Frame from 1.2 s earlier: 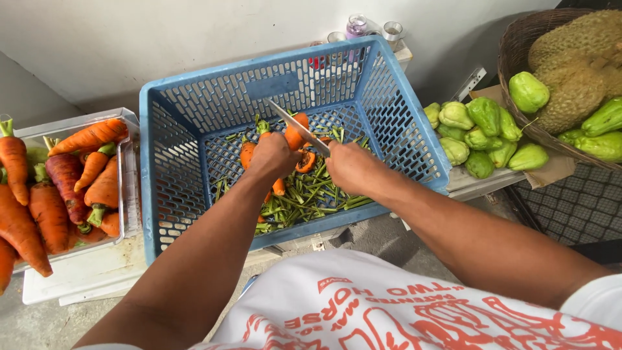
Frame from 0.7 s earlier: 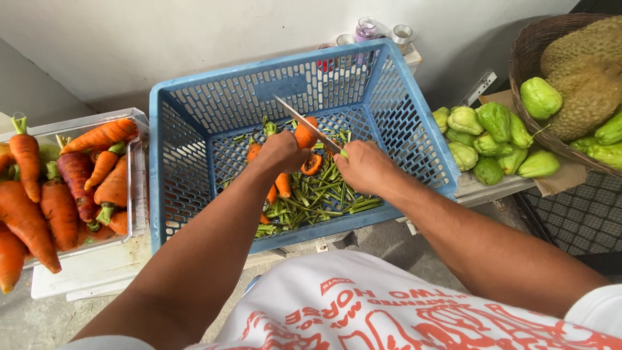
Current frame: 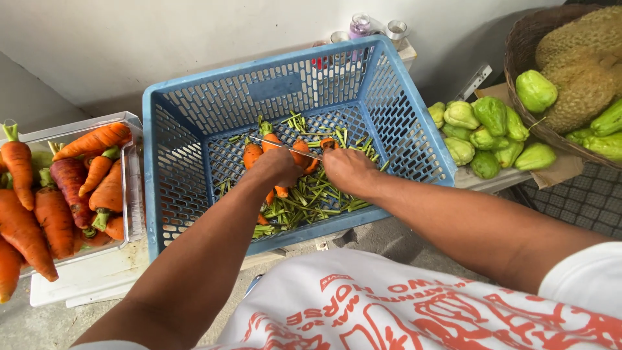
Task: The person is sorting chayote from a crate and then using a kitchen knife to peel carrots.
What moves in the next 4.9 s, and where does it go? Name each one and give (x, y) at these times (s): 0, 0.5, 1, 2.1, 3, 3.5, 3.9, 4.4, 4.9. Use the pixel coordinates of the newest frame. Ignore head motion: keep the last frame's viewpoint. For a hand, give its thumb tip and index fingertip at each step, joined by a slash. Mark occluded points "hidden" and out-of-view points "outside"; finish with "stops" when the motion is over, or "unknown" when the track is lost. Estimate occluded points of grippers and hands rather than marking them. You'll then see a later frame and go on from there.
kitchen knife with green handle: (305, 155) (300, 143) (308, 141) (344, 118) (359, 125) (323, 103) (355, 135) (369, 110) (380, 90)
thick orange carrot with trimmed top: (297, 158) (294, 147) (307, 150) (297, 136) (274, 105) (307, 112) (258, 82) (325, 111) (325, 102)
left hand: (300, 171)/(285, 170) (298, 158)/(296, 165) (305, 140)/(318, 153) (306, 142)/(295, 150) (286, 118)/(280, 122) (315, 123)/(305, 131) (274, 98)/(267, 103) (330, 124)/(320, 132) (332, 115)/(326, 120)
right hand: (338, 164)/(336, 168) (326, 157)/(332, 156) (330, 158)/(340, 154) (347, 137)/(352, 143) (362, 146)/(368, 144) (353, 137)/(355, 127) (388, 157)/(389, 150) (359, 122)/(367, 124) (377, 126)/(389, 131)

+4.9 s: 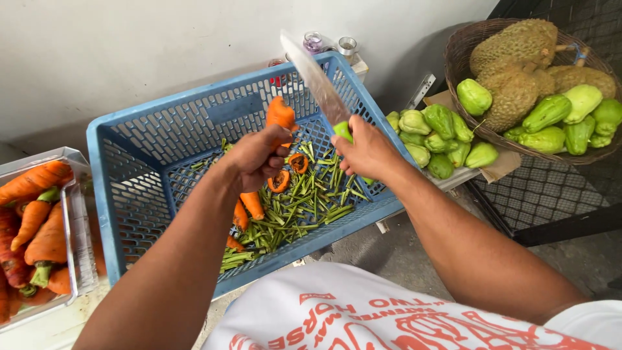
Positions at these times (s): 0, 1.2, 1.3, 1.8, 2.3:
kitchen knife with green handle: (330, 105) (351, 128) (344, 129) (305, 141) (306, 159)
thick orange carrot with trimmed top: (279, 122) (259, 128) (268, 130) (251, 122) (250, 129)
left hand: (288, 133)/(283, 139) (272, 139)/(263, 152) (278, 142)/(269, 156) (268, 133)/(261, 146) (263, 145)/(254, 149)
right hand: (333, 139)/(345, 142) (349, 143)/(354, 154) (345, 139)/(345, 153) (324, 174)/(337, 170) (340, 188)/(342, 180)

